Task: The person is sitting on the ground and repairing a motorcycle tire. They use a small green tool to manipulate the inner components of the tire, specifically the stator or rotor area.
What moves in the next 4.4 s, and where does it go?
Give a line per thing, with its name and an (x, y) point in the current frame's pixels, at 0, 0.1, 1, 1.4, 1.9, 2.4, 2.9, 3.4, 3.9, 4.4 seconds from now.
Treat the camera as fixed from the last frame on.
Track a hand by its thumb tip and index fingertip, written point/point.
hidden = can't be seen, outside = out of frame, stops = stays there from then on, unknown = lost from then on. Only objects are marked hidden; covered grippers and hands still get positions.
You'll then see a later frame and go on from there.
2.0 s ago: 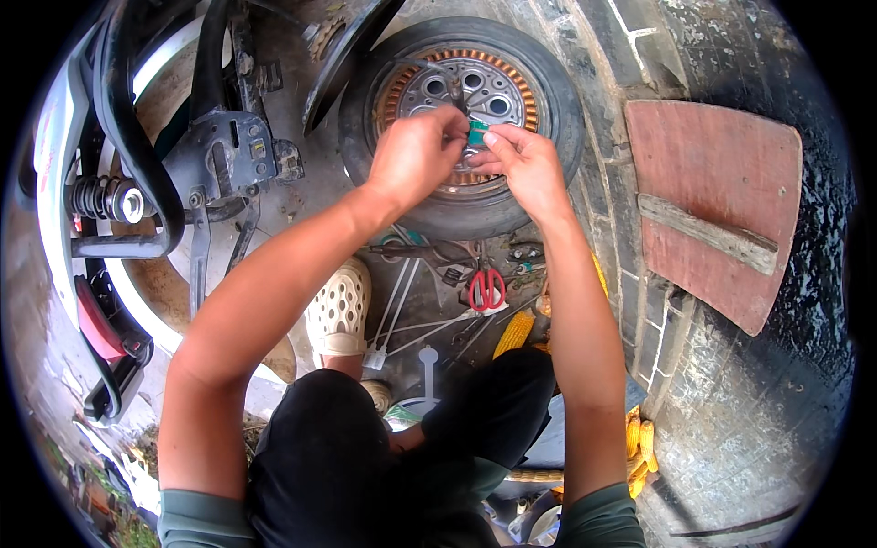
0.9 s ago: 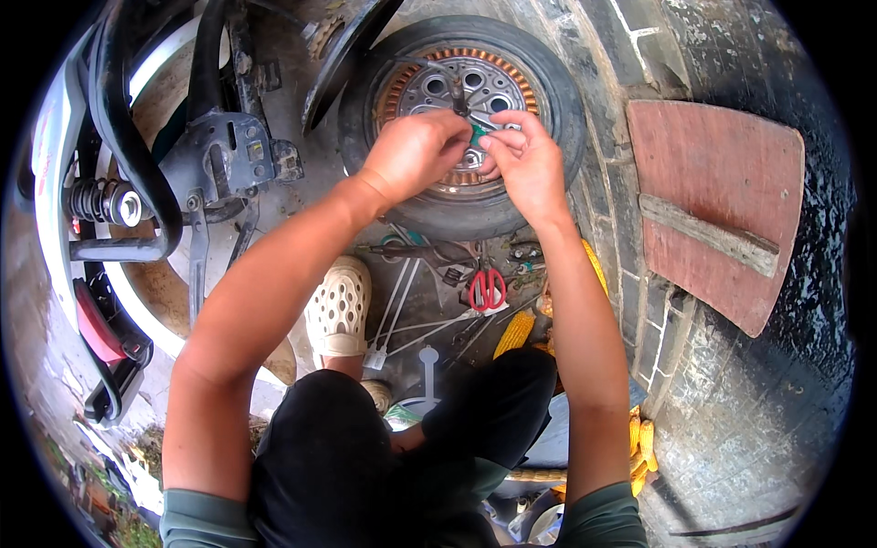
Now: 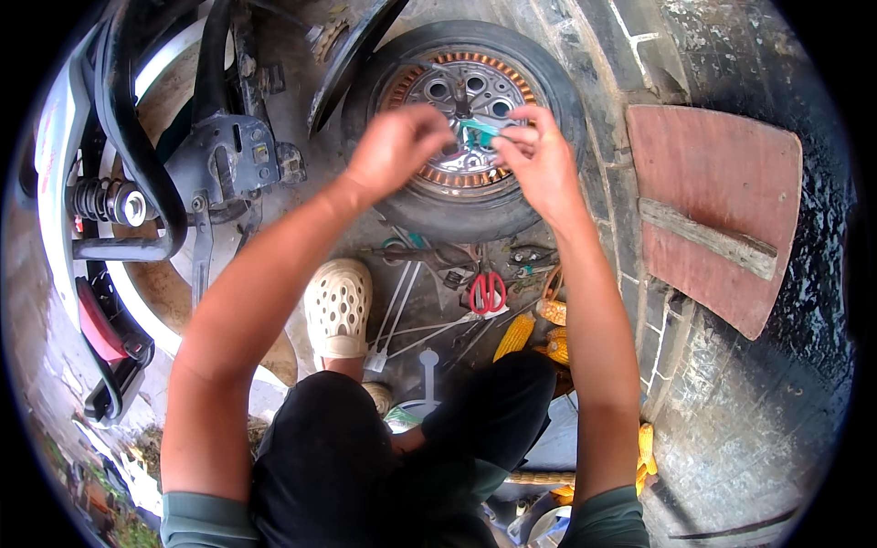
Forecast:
left hand: (446, 136)/(446, 131) (453, 147)/(452, 137) (463, 151)/(458, 147) (461, 152)/(457, 148) (459, 148)/(453, 142) (472, 159)/(465, 143) (465, 153)/(466, 139) (462, 151)/(459, 146) (462, 147)/(460, 145) (465, 139)/(463, 137)
right hand: (496, 139)/(506, 117) (489, 138)/(497, 116) (479, 142)/(489, 127) (480, 147)/(489, 127) (487, 150)/(501, 125) (486, 146)/(499, 128) (485, 153)/(496, 128) (483, 157)/(494, 130) (488, 155)/(493, 128) (491, 149)/(498, 120)

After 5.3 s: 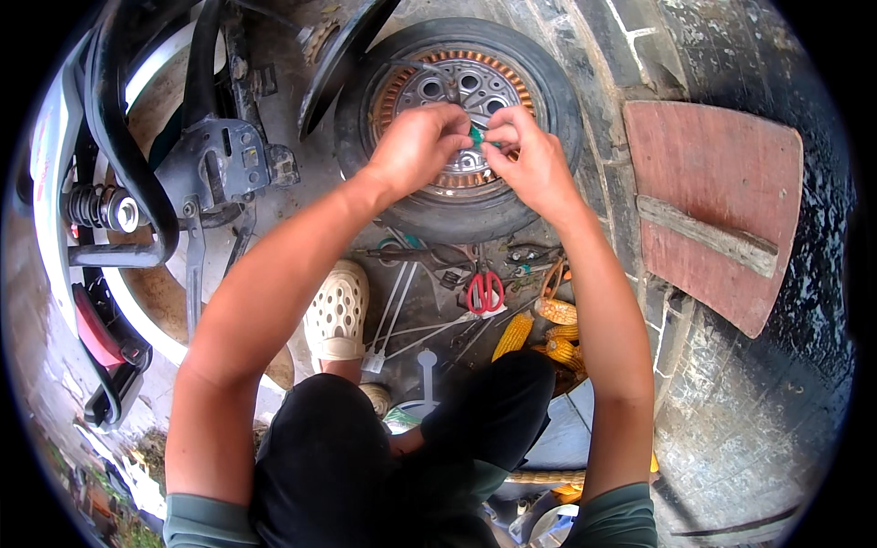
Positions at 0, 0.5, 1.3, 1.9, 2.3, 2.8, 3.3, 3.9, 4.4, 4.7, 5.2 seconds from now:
small green circuit board with wires: (476, 137) (471, 133) (469, 135) hidden hidden hidden hidden hidden hidden (459, 136) (456, 130)
left hand: (466, 141)/(463, 135) (463, 129)/(460, 132) (449, 141)/(470, 121) (447, 143)/(462, 134) (447, 144)/(459, 136) (448, 149)/(465, 144) (441, 148)/(456, 139) (444, 151)/(466, 144) (448, 145)/(449, 142) (437, 127)/(439, 113) (456, 139)/(454, 130)
right hand: (485, 148)/(495, 124) (493, 146)/(497, 131) (568, 243)/(568, 235) (459, 156)/(472, 150) (461, 154)/(472, 154) (469, 160)/(476, 159) (471, 161)/(476, 161) (471, 161)/(476, 160) (472, 175)/(479, 170) (475, 184)/(483, 177) (468, 169)/(475, 159)

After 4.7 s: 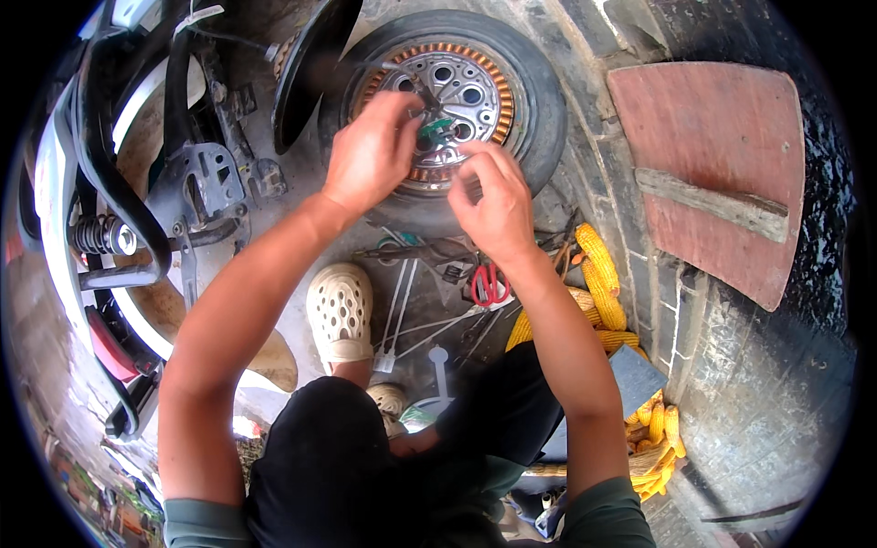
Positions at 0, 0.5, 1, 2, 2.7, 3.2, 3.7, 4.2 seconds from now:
small green circuit board with wires: (436, 129) (435, 123) (444, 121) (451, 118) (453, 111) stops
left hand: (413, 123)/(413, 108) (436, 132)/(434, 123) (435, 130)/(429, 113) (448, 139)/(445, 125) (438, 130)/(437, 121) (439, 136)/(436, 127) (442, 138)/(440, 125) (446, 132)/(435, 123)
right hand: (457, 175)/(464, 166) (450, 161)/(455, 150) (457, 135)/(452, 113) (455, 129)/(456, 117) (454, 117)/(454, 102) (452, 127)/(451, 111) stops

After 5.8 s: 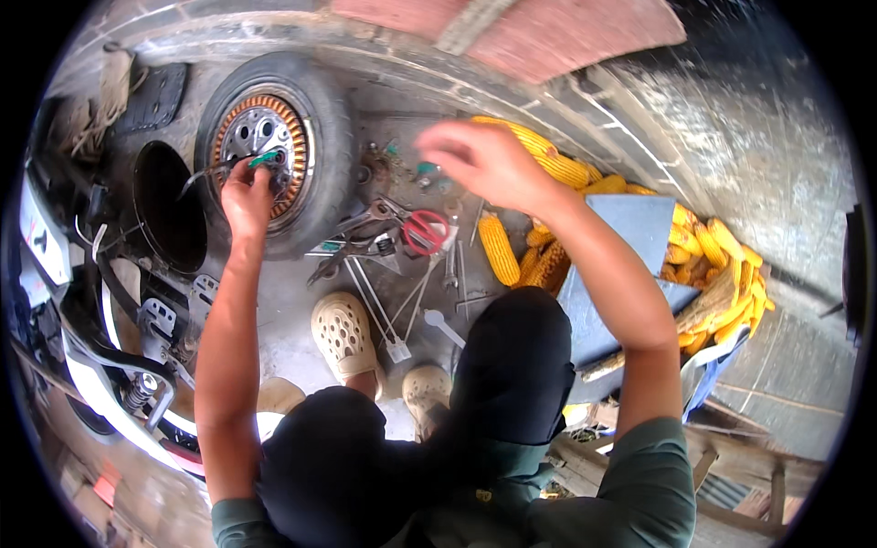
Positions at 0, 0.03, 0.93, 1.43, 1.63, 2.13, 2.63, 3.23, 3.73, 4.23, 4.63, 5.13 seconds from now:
small green circuit board with wires: (263, 159) (264, 157) (225, 156) (239, 160) (243, 164) (254, 165) (272, 170) (272, 160) (264, 153) (265, 148) (269, 145) (272, 144)
left hand: (263, 168)/(264, 163) (259, 167)/(260, 161) (229, 160)/(232, 161) (240, 169)/(243, 163) (247, 168)/(249, 163) (260, 170)/(263, 164) (276, 173)/(280, 166) (278, 165)/(276, 160) (269, 168)/(265, 164) (275, 165)/(271, 156) (276, 161)/(273, 159) (276, 156)/(265, 148)
right hand: (432, 162)/(420, 147) (465, 181)/(456, 167) (562, 320)/(581, 298) (566, 325)/(584, 300) (570, 327)/(589, 302) (575, 331)/(596, 307) (578, 316)/(585, 307) (277, 162)/(266, 156) (270, 153)/(261, 150) stops

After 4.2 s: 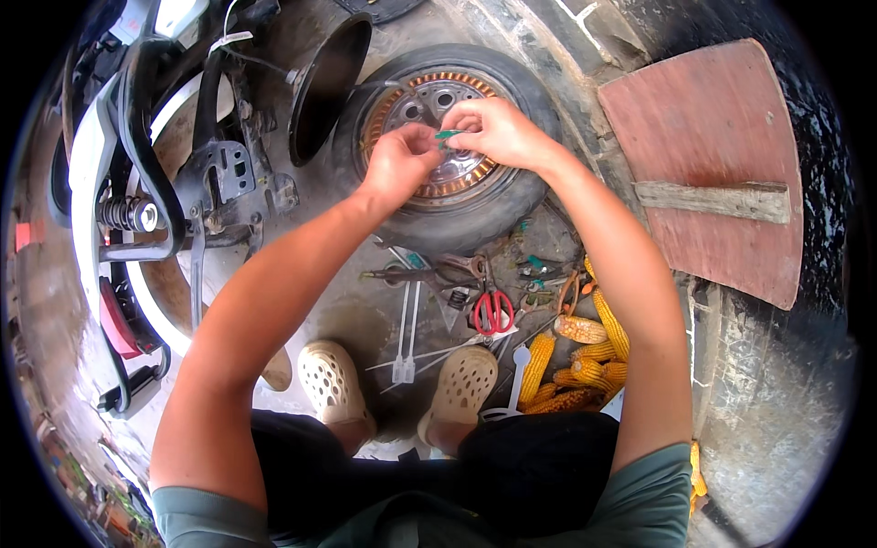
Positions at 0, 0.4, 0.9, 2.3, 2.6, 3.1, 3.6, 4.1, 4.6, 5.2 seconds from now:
small green circuit board with wires: (447, 134) (453, 136) (457, 137) (450, 134) (446, 133) (449, 136) (455, 138) (457, 137) (463, 142) (455, 144)
left hand: (440, 156)/(441, 145) (445, 153)/(439, 148) (450, 149)/(443, 134) (448, 151)/(450, 147) (452, 151)/(451, 149) (451, 153)/(451, 154) (454, 150)/(449, 149) (458, 151)/(452, 150) (462, 154)/(458, 150) (452, 160)/(452, 149)
right hand: (450, 145)/(443, 132) (453, 141)/(447, 129) (459, 145)/(452, 131) (454, 142)/(449, 129) (461, 134)/(458, 122) (466, 152)/(470, 148) (466, 150)/(472, 148) (469, 150)/(472, 146) (480, 154)/(478, 150) (460, 152)/(461, 152)

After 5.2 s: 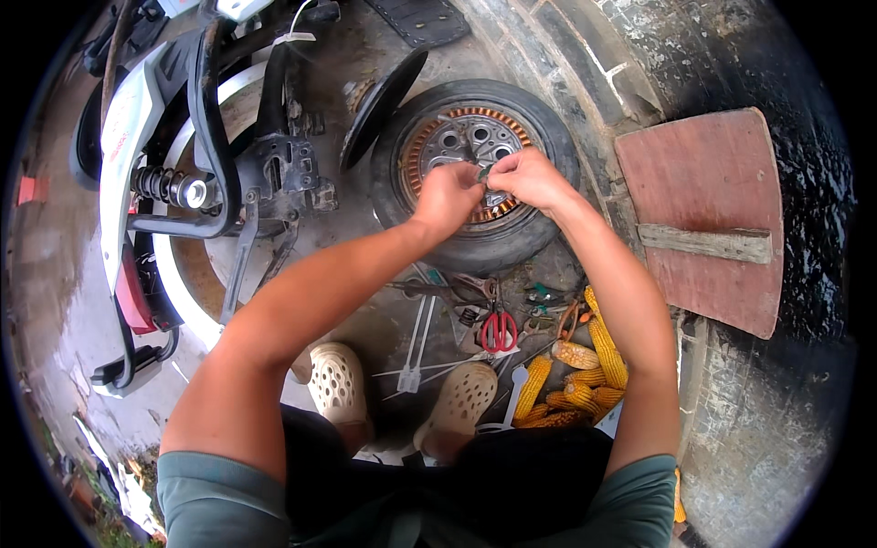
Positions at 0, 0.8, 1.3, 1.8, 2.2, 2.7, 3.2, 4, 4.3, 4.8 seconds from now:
right hand: (488, 182)/(487, 182) (490, 175)/(489, 170) (490, 174)/(495, 172) (494, 175)/(495, 170) (498, 173)/(491, 165) (492, 179)/(483, 168) (492, 180)/(495, 174) (499, 183)/(504, 178) stops

